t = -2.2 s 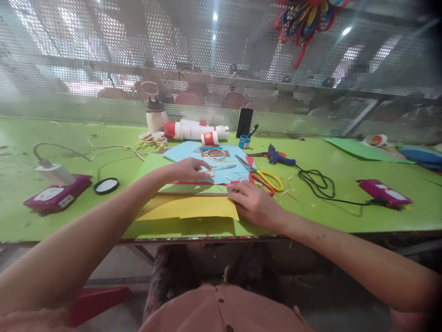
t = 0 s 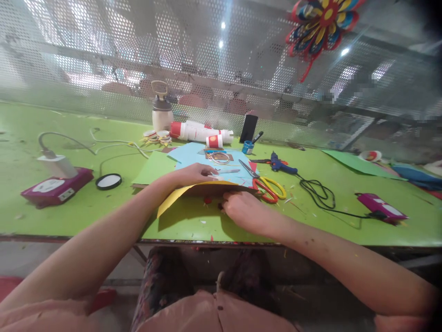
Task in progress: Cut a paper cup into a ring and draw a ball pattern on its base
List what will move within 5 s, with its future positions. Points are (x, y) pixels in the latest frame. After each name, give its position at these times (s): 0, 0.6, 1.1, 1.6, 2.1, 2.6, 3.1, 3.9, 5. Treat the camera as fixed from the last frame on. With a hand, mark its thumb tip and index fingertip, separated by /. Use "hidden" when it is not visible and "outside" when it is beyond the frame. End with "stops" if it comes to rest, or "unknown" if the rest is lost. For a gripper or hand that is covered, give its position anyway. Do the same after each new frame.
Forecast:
white round paper cup base: (213, 173) (216, 179) (216, 180) (217, 178) (228, 192) (228, 196) stops
yellow and brown paper sheets: (197, 188) (194, 196) (192, 197) (204, 219) stops
small brown paper hexagon: (221, 206) (222, 207) (222, 206) (224, 204) (226, 201) (228, 199) stops
left hand: (218, 180)/(218, 177) (220, 185)/(218, 176) (220, 186)/(219, 176) (222, 185)/(219, 173) (228, 202)/(228, 189) (230, 204)/(228, 193) stops
right hand: (231, 209)/(229, 214) (228, 204)/(222, 206) (226, 199)/(218, 204) (254, 221)/(247, 222) (244, 184)/(240, 186) (241, 192)/(233, 191) (236, 205)/(232, 201) (236, 211)/(230, 195) (236, 214)/(229, 195)

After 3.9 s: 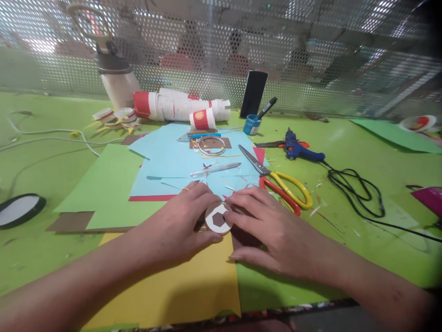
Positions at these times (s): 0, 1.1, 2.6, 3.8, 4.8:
silver pen: (218, 169) (218, 169) (218, 169) (248, 145) (289, 206)
left hand: (220, 232)/(226, 213) (219, 231)/(224, 214) (219, 233)/(225, 214) (221, 230)/(224, 216) (215, 224)/(221, 219)
right hand: (231, 258)/(222, 221) (231, 264)/(221, 220) (233, 259)/(222, 223) (245, 153)/(242, 151) (247, 200)/(249, 212)

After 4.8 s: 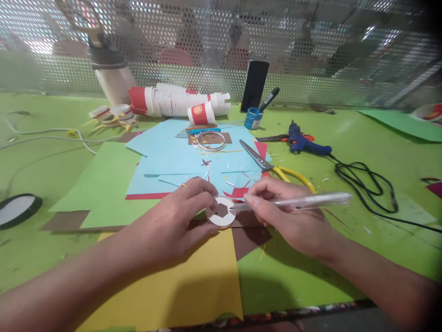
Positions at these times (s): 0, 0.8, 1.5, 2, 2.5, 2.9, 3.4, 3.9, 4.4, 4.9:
silver pen: (294, 203) (286, 204) (284, 205) (287, 204) (288, 206) (288, 204) (291, 207) (291, 190) (285, 194) (280, 196)
right hand: (248, 197)/(251, 209) (242, 199)/(245, 209) (242, 199)/(245, 210) (242, 199)/(245, 209) (243, 198)/(245, 207) (245, 196)/(247, 206) (246, 197)/(245, 200) (252, 190)/(248, 197) (247, 197)/(242, 201) (246, 198)/(239, 203)

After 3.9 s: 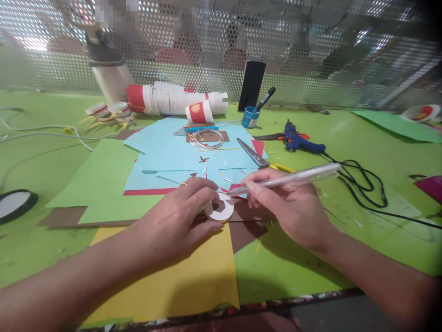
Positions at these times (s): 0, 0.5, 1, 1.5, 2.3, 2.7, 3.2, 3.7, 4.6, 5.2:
silver pen: (285, 181) (279, 186) (274, 189) (270, 191) (268, 181) (260, 177) (255, 179) stops
left hand: (217, 221)/(219, 212) (219, 218)/(224, 211) (217, 219)/(223, 216) (215, 219)/(220, 220) (208, 219)/(219, 214) (208, 225)/(221, 216) (205, 228)/(220, 218) (211, 225)/(223, 218) stops
right hand: (248, 184)/(244, 190) (243, 190)/(239, 195) (242, 192)/(236, 197) (239, 192)/(235, 196) (241, 184)/(240, 193) (228, 191)/(232, 193) (224, 191)/(229, 195) (224, 192)/(229, 197) (224, 192)/(228, 197) (228, 190)/(232, 194)

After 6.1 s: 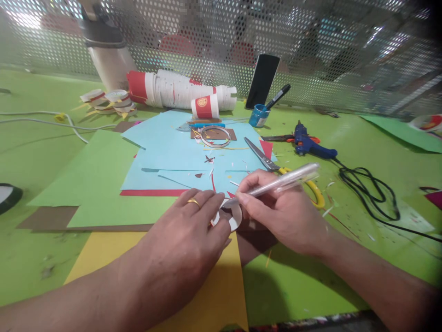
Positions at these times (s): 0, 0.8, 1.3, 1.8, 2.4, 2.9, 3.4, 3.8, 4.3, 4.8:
silver pen: (272, 186) (278, 182) (274, 185) (275, 184) (280, 181) (277, 186) (278, 187) (282, 187) (287, 187) (288, 189)
left hand: (218, 233)/(231, 222) (218, 233)/(233, 218) (218, 233)/(232, 219) (216, 232)/(234, 218) (217, 232)/(230, 223) (220, 232)/(232, 223) (216, 233)/(232, 219) (216, 232)/(231, 220) (222, 231)/(225, 224) (223, 232)/(221, 229)
right hand: (237, 196)/(242, 202) (243, 191)/(247, 197) (239, 196)/(243, 200) (241, 193)/(245, 198) (245, 191)/(250, 196) (241, 194)/(245, 198) (243, 196)/(247, 200) (244, 196)/(249, 201) (247, 196)/(252, 202) (249, 196)/(254, 204)

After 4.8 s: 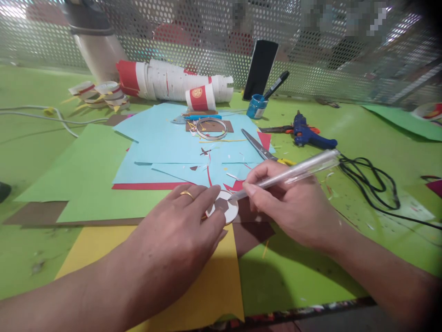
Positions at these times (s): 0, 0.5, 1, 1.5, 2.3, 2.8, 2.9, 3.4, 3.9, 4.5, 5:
silver pen: (285, 178) (285, 178) (286, 180) (287, 181) (287, 182) (299, 183) (298, 187) (296, 196) (297, 194) (289, 192) (303, 201)
left hand: (218, 224)/(217, 222) (217, 223)/(220, 218) (219, 222)/(222, 215) (219, 223)/(225, 211) (220, 222)/(221, 217) (219, 221)/(225, 216) (218, 221)/(225, 217) (217, 221)/(223, 220) (218, 220)/(224, 220) (218, 224)/(224, 215) (217, 219)/(225, 216)
right hand: (244, 187)/(249, 195) (243, 188)/(249, 195) (244, 190)/(248, 198) (246, 194)/(248, 200) (246, 196)/(249, 202) (248, 194)/(254, 203) (248, 198)/(253, 207) (244, 206)/(247, 213) (244, 201)/(246, 208) (244, 199)/(246, 207) (243, 204)/(245, 210)

